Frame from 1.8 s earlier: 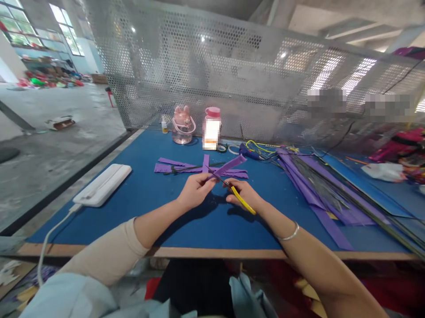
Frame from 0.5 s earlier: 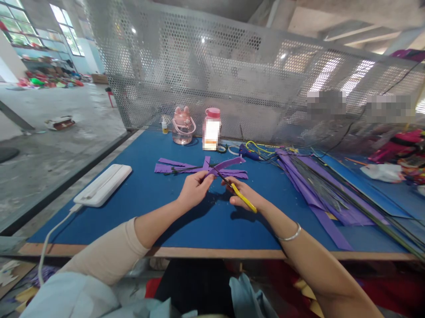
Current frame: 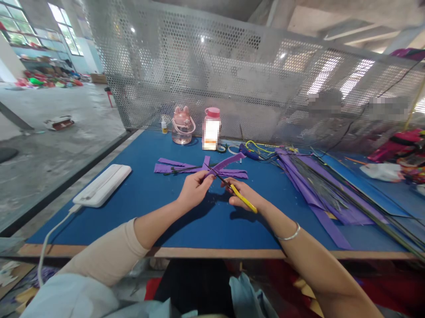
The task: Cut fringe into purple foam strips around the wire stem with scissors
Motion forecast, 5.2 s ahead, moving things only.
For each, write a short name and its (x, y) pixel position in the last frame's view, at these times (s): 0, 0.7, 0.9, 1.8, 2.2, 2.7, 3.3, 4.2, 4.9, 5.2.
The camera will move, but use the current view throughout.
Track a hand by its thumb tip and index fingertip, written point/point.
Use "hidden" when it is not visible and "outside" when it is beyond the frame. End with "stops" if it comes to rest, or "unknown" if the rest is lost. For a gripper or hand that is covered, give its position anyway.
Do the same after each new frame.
yellow-handled scissors: (234, 187) (233, 188) (234, 187) (232, 186) (231, 188) (232, 188) (236, 183) (233, 187) (232, 186) (237, 179)
right hand: (230, 203)/(220, 188) (225, 197)/(222, 191) (223, 193)/(223, 191) (222, 201)/(223, 178) (219, 205)/(221, 179) (221, 197)/(223, 186) (225, 189)/(227, 186) (233, 202)/(219, 185) (229, 200)/(219, 185) (231, 182)/(225, 178)

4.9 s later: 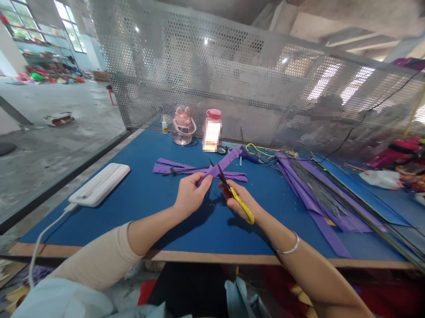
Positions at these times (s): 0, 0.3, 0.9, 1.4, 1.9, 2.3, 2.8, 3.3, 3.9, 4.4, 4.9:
yellow-handled scissors: (232, 190) (237, 183) (234, 190) (235, 188) (232, 193) stops
purple foam strip: (218, 168) (216, 165) (199, 160) (212, 165) (210, 163) (221, 171) (223, 171) (221, 170) (219, 168) (214, 168) (218, 170)
left hand: (211, 176)/(212, 183) (208, 171)/(210, 178) (199, 164)/(201, 170) (207, 172)/(208, 178) (208, 170)/(208, 177) (214, 179)/(214, 186) (216, 181)/(217, 184) (214, 179)/(214, 186) (213, 177)/(212, 186) (211, 176)/(211, 184) (213, 180)/(214, 185)
right hand: (228, 203)/(219, 188) (231, 185)/(225, 181) (228, 201)/(222, 188) (226, 196)/(223, 185) (223, 203)/(222, 186) (226, 206)/(220, 187) (229, 204)/(221, 191) (226, 203)/(222, 194) (229, 209)/(221, 192) (227, 215)/(220, 191) (225, 204)/(222, 195)

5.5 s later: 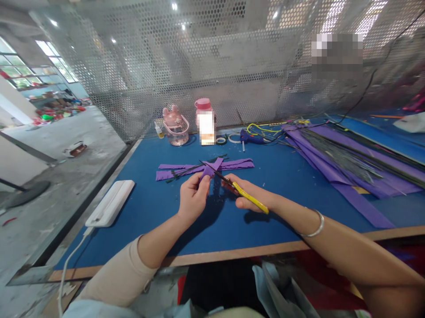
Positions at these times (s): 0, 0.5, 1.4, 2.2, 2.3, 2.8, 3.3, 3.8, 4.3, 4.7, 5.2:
right hand: (236, 207)/(223, 187) (228, 202)/(225, 191) (230, 210)/(224, 189) (224, 191)/(228, 187) (228, 195)/(225, 187) (232, 200)/(225, 190) (223, 194)/(227, 191) (233, 207)/(223, 189) (224, 197)/(226, 191) (223, 194)/(227, 191) (235, 206)/(225, 191)

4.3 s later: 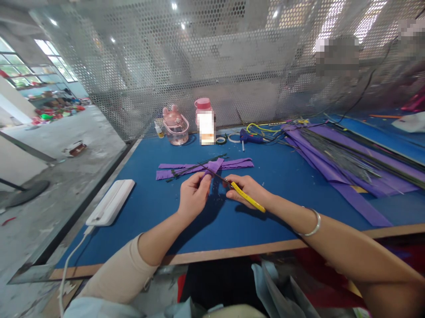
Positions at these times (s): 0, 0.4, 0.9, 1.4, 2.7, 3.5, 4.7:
purple foam strip: (212, 169) (212, 168) (209, 168) (212, 168) (210, 170) (209, 170) (204, 159)
right hand: (223, 195)/(225, 190) (223, 193)/(227, 190) (235, 204)/(225, 191) (225, 198)/(227, 191) (224, 194)/(226, 190) (234, 206)/(226, 188) (224, 190)/(228, 190)

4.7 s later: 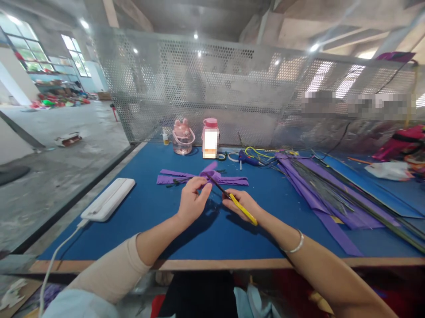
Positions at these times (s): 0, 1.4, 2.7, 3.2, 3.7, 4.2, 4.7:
purple foam strip: (209, 170) (215, 178) (204, 201) (203, 205) stops
right hand: (221, 202)/(225, 203) (229, 195)/(228, 197) (223, 199)/(227, 195) (223, 198)/(228, 203) (233, 206)/(225, 199) (226, 202)/(229, 203) (232, 206)/(225, 200)

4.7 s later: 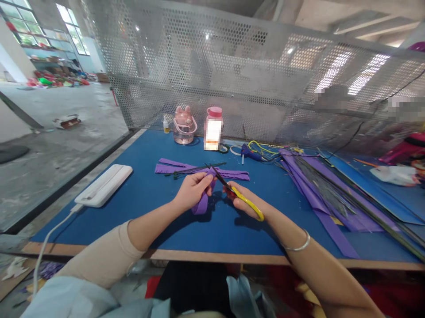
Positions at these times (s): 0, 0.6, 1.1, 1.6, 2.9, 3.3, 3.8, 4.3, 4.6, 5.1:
yellow-handled scissors: (234, 190) (234, 191) (242, 181) (230, 192) (236, 187) (234, 191) stops
purple foam strip: (204, 199) (205, 201) (207, 213) (197, 220) stops
left hand: (214, 175)/(213, 189) (217, 178)/(217, 187) (216, 180)/(229, 201) (217, 179)/(216, 186) (213, 176)/(214, 182) (216, 179)/(216, 187) (216, 178)/(217, 186) (215, 179)/(214, 188) (215, 181)/(214, 191) (215, 180)/(216, 188)
right hand: (233, 201)/(225, 194) (225, 197)/(227, 197) (231, 185)/(234, 187) (221, 196)/(225, 195) (232, 201)/(224, 190) (230, 208)/(224, 195) (224, 198)/(226, 195) (230, 208)/(224, 191) (228, 203)/(225, 194) (224, 200)/(226, 193)

